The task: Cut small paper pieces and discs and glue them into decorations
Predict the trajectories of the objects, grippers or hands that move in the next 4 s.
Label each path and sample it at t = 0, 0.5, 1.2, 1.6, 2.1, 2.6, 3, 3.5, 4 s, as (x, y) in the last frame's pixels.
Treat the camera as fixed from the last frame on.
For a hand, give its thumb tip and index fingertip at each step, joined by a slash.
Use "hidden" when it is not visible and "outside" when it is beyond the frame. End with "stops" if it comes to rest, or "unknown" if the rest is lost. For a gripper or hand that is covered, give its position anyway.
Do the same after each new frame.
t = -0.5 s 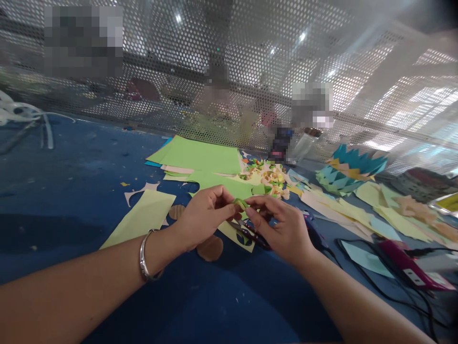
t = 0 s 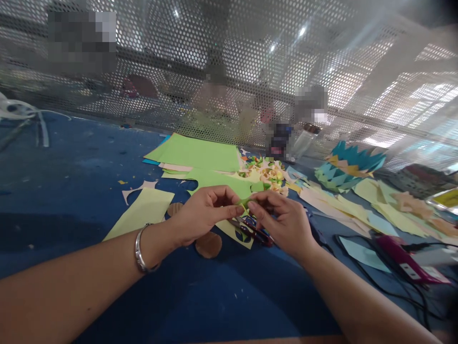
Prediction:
blue hot glue gun: (314, 230) (303, 220) (296, 214) (319, 203) (334, 200) (325, 206) (308, 219) (308, 224) hidden
left hand: (251, 212)/(240, 211) (253, 214)/(240, 212) (244, 208)/(238, 211) (238, 200)/(231, 206) (242, 204)/(233, 207) (245, 207)/(233, 207) (249, 211)/(237, 212) (249, 216)/(237, 215) (248, 216)/(238, 216)
right hand: (249, 205)/(247, 206) (252, 201)/(252, 197) (306, 229)/(313, 231) (324, 215)/(325, 219) (336, 212)/(326, 213) (318, 225)/(315, 231) (295, 234)/(299, 250) (295, 237)/(302, 258) unknown

